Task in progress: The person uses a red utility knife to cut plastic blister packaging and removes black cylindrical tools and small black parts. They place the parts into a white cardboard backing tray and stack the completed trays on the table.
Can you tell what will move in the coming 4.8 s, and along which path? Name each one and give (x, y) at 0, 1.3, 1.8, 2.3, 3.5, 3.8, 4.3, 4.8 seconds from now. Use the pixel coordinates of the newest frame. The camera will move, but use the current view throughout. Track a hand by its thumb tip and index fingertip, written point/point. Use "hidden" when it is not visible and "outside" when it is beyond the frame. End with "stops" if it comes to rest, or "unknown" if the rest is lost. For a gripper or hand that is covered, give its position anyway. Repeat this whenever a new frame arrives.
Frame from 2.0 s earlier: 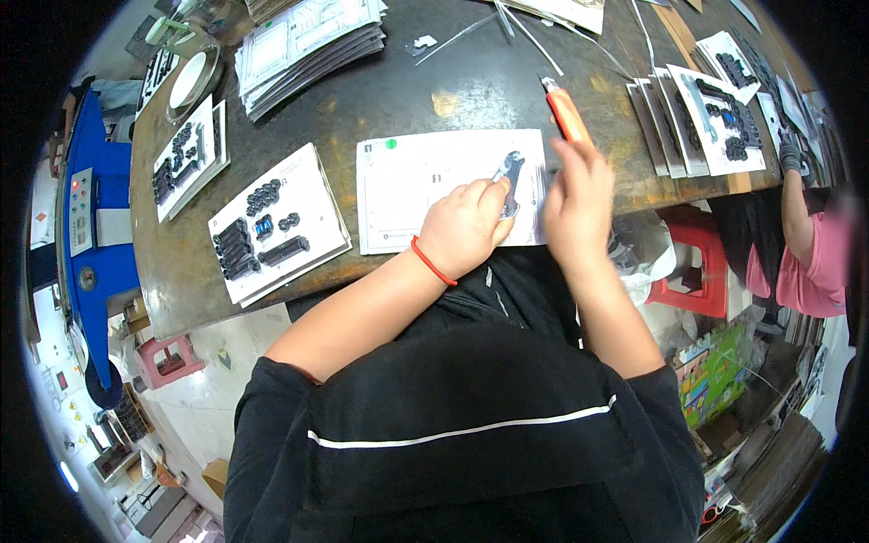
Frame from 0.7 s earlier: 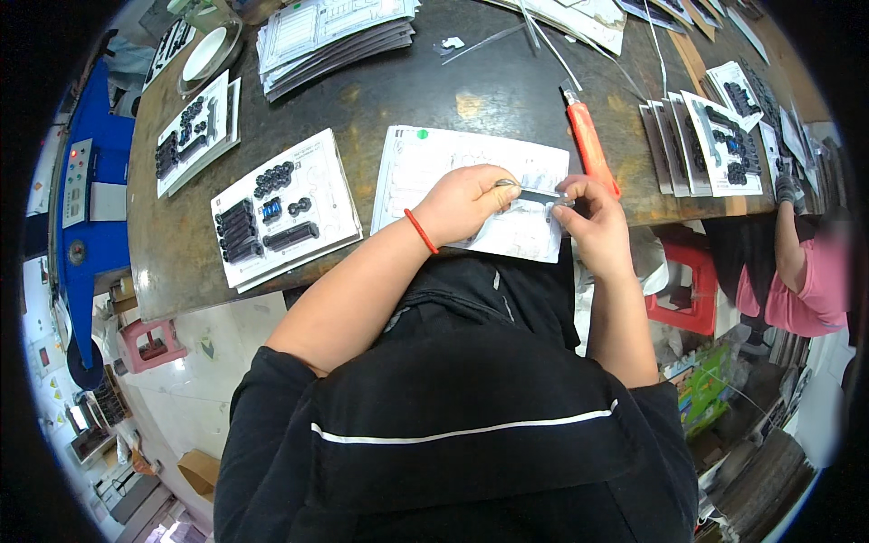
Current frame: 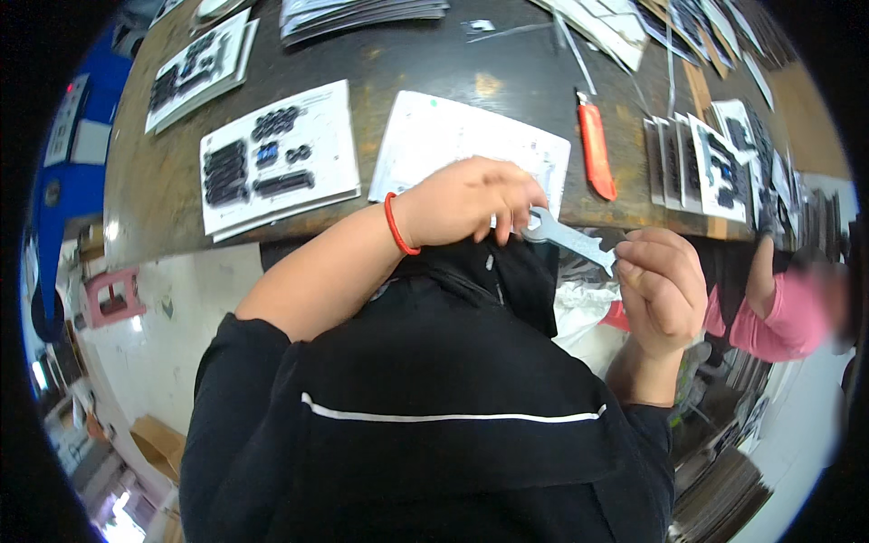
flat silver wrench: (570, 239) (348, 153) (348, 153) (352, 165) (346, 226) (278, 259) (233, 262) (224, 258)
white card tray with black bolts and nuts: (277, 156) (277, 156) (281, 160) (286, 166) (288, 178) (272, 193) (248, 205) (260, 204)
bunch of empty printed backing cards: hidden hidden hidden (240, 198) (240, 198) (325, 150) (248, 178) (248, 178)
left hand: (533, 187)/(541, 211) (365, 267)/(370, 244) (234, 228)/(225, 223) (227, 218)/(220, 212) (314, 255)/(335, 247) (247, 268)/(268, 274) (214, 282)/(226, 264) (210, 264)/(219, 248)
right hand: (616, 263)/(633, 270) (371, 166)/(374, 143) (373, 105)/(366, 83) (379, 110)/(382, 96) (391, 192)/(391, 176) (346, 142)/(343, 127) (289, 135)/(282, 110) (302, 124)/(301, 116)

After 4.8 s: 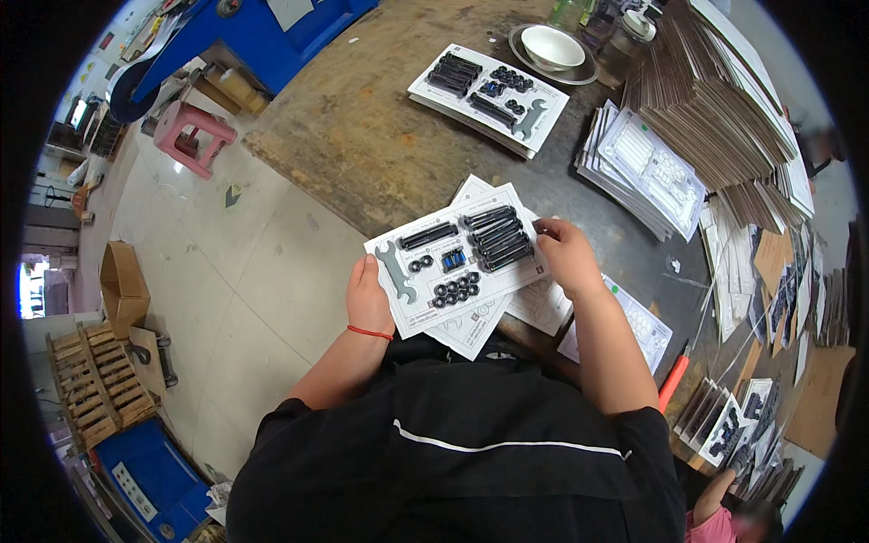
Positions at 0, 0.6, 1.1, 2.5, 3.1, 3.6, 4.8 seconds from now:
flat silver wrench: (395, 271) (396, 213) (440, 63) (450, 60) stops
white card tray with black bolts and nuts: (456, 258) (464, 222) (489, 97) (488, 94) (490, 87) stops
bunch of empty printed backing cards: (486, 319) (486, 319) (486, 319) (486, 319) (486, 319) (486, 319) (491, 243)
left hand: (369, 257)/(383, 249) (374, 194)/(390, 192) (434, 50)/(439, 59) (449, 57)/(445, 64) (383, 101)/(382, 111) (389, 113)/(388, 120) (439, 238)/(429, 204)
right hand: (538, 237)/(534, 224) (544, 232)/(543, 219) (553, 141)/(558, 136) (549, 146)/(555, 142) (553, 180)/(558, 176) (553, 189)/(555, 196) (543, 281)/(549, 265)

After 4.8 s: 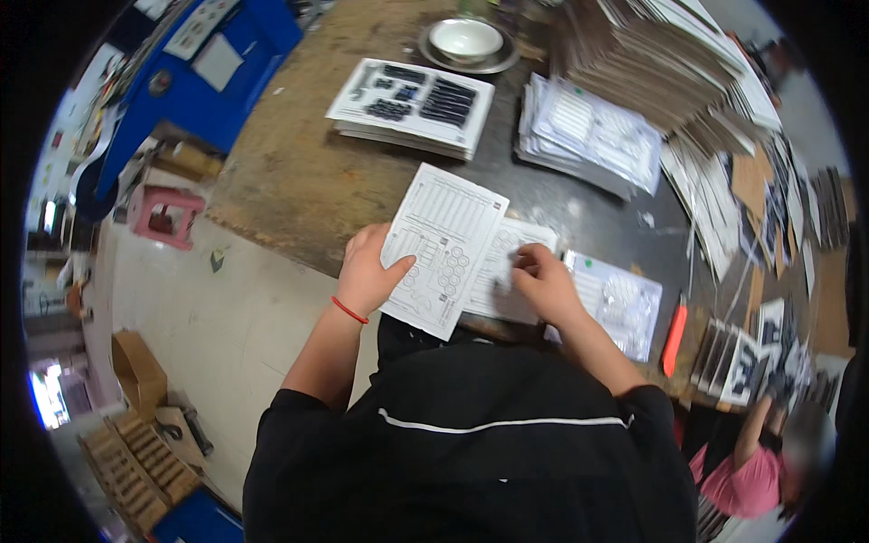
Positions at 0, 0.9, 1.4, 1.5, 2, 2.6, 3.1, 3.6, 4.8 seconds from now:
opened blister card with green sticker: (611, 305) (611, 305) (611, 305) (611, 305) (611, 305) (616, 303) (651, 254) stops
bunch of empty printed backing cards: (448, 254) (479, 268) (472, 269) (464, 270) (471, 277) (699, 219) (689, 203) stops
red utility knife: (675, 335) (675, 335) (675, 335) (675, 335) (675, 335) (675, 335) (675, 335) (679, 310) (697, 297)
left hand: (405, 259)/(387, 229) (426, 243)/(442, 205) (412, 263)/(384, 226) (401, 250)/(379, 226) (415, 295)/(409, 253) (569, 347)/(595, 323) (616, 256)/(631, 245) (661, 355)/(667, 351) (725, 350)/(697, 345)
right hand: (515, 272)/(518, 254) (505, 328)/(507, 326) (526, 312)/(538, 280) (527, 311)/(541, 278) (529, 297)/(541, 263) (700, 261)/(694, 259) (685, 378)/(686, 369) (696, 409)/(691, 407) (754, 386)/(733, 375)

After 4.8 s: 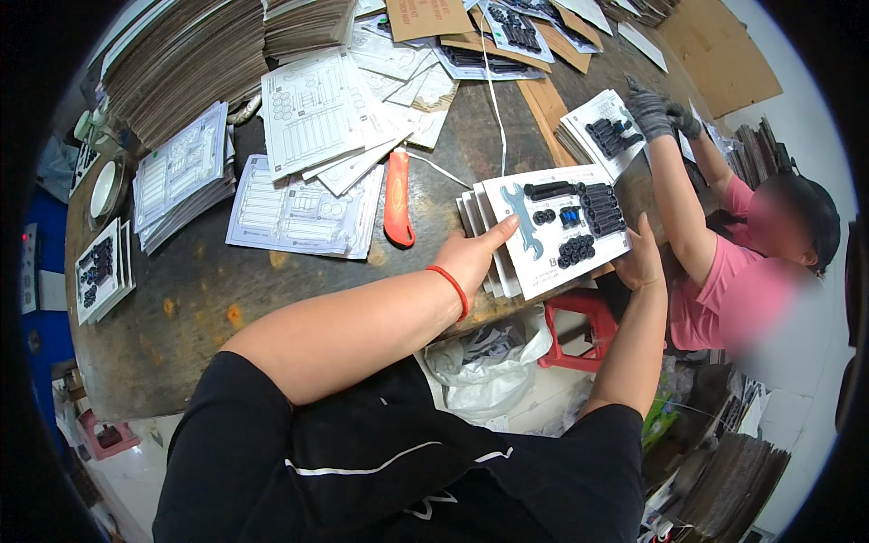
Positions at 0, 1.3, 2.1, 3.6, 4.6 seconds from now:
stack of filled card trays: (557, 227) (553, 230) (555, 230) (390, 320) (122, 373)
left hand: (511, 219)/(485, 237) (511, 227)/(505, 247) (512, 230)/(513, 239) (307, 332)/(334, 332) (102, 373)/(117, 368)
right hand: (642, 213)/(603, 220) (616, 215)/(596, 219) (619, 212)/(599, 212) (515, 303)/(486, 295) (149, 358)/(161, 355)

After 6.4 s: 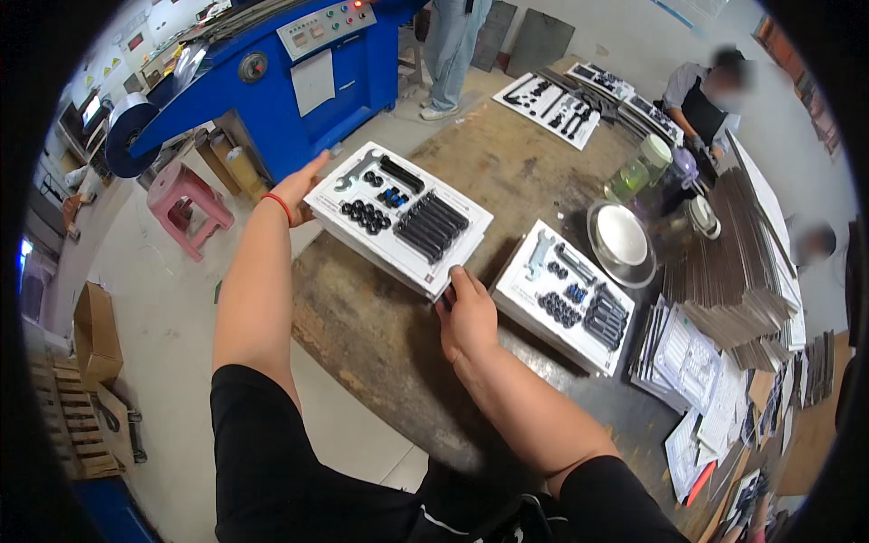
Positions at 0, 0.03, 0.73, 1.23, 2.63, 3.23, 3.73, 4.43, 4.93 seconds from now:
red utility knife: (701, 482) (701, 482) (701, 482) (705, 471) (694, 472) (729, 468) (740, 425) (762, 374) (757, 491)
sealed hardware blister pack with brown back: (767, 365) (767, 365) (767, 365) (767, 365) (767, 365) (767, 365) (767, 365) (768, 359) (715, 477)
left hand: (322, 155)/(335, 183) (319, 152)/(331, 185) (556, 421)/(563, 410) (655, 430)/(660, 402) (622, 441)/(625, 437) (623, 441)/(625, 438) (622, 444)/(623, 441) (618, 448)/(619, 445) (656, 494)/(677, 443)
right hand: (455, 268)/(447, 266) (455, 269)/(448, 266) (559, 480)/(552, 479) (682, 467)/(692, 465) (670, 468)/(678, 463) (706, 466)/(713, 463) (723, 424)/(727, 419) (756, 379)/(757, 378) (745, 476)/(748, 478)

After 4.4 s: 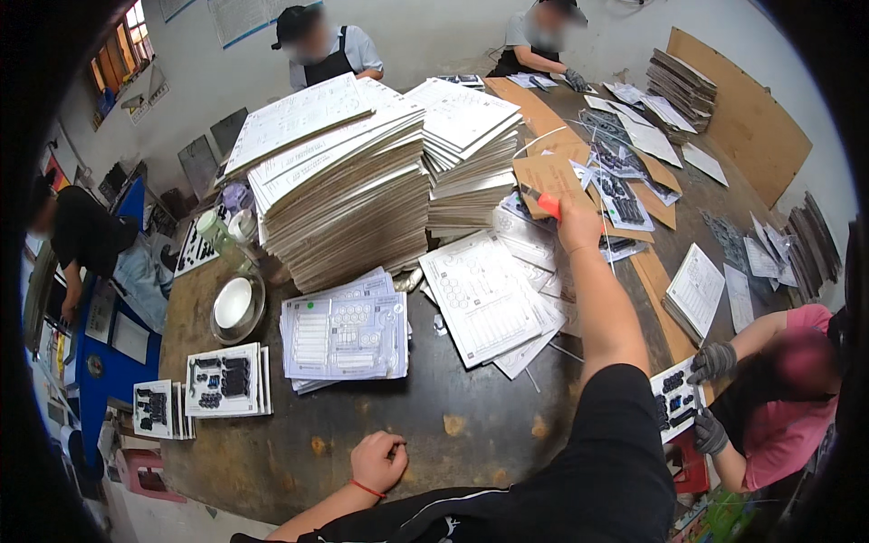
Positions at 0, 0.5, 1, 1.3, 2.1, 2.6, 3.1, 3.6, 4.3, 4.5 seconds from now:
bunch of empty printed backing cards: (489, 299) (489, 299) (489, 299) (493, 288) (508, 302) (365, 380) (348, 418) (362, 402) (347, 476) (343, 463)
red utility knife: (547, 205) (640, 340) (551, 373) (554, 309) (579, 352) (459, 457) (425, 471) (497, 446) (358, 465) (373, 461)
sealed hardware blister pack with brown back: (549, 183) (510, 402) (461, 456) (460, 464) stops
left hand: (401, 448)/(401, 445) (433, 478)/(420, 405) (410, 459)/(416, 458) (387, 469)/(383, 461) (433, 455)/(437, 443) (354, 424)/(346, 396) (324, 457)/(325, 433) (303, 449)/(304, 424) (305, 483)/(302, 476) (311, 482)/(306, 468)
right hand: (564, 214)/(565, 211) (607, 337)/(622, 330) (550, 379)/(553, 368) (536, 318)/(561, 311) (555, 343)/(566, 327) (451, 439)/(469, 414) (429, 450)/(431, 434) (490, 422)/(496, 403) (397, 456)/(388, 439) (394, 464)/(387, 421)

